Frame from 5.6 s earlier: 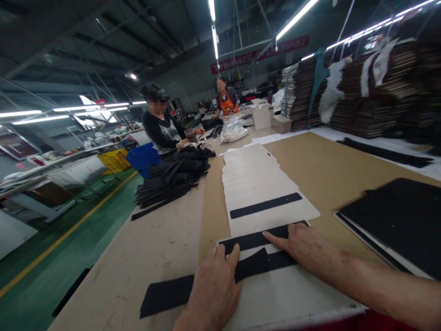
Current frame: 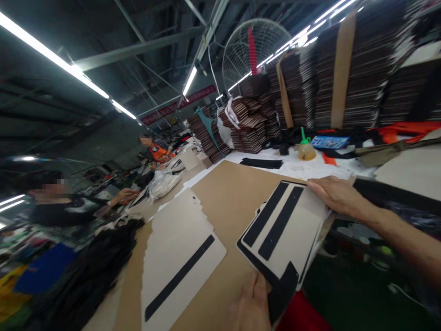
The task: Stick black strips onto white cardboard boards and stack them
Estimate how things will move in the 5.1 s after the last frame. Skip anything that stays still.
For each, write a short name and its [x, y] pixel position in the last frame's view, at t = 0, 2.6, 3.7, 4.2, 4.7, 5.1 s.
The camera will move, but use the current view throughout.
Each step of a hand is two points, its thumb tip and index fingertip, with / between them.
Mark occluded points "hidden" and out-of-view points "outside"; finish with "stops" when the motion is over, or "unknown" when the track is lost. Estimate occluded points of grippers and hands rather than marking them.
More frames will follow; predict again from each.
white cardboard board with black strips: [283, 230] [246, 256] stops
white cardboard board with black strips: [181, 279] outside outside stops
right hand: [309, 186]/[307, 190] outside unknown

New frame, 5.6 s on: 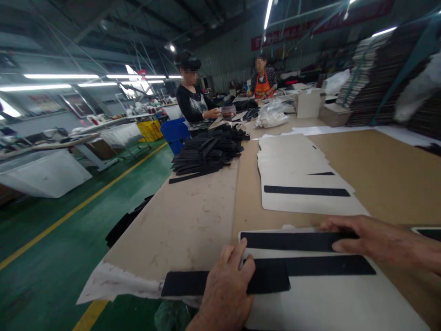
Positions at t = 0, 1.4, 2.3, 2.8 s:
white cardboard board with black strips: [314, 279] [314, 279] [315, 279] [323, 301]
bunch of black strips: [226, 280] [222, 273] [226, 269] [259, 292]
left hand: [238, 289]/[252, 261] [240, 274]/[253, 240] [246, 268]/[250, 239] [284, 302]/[271, 255]

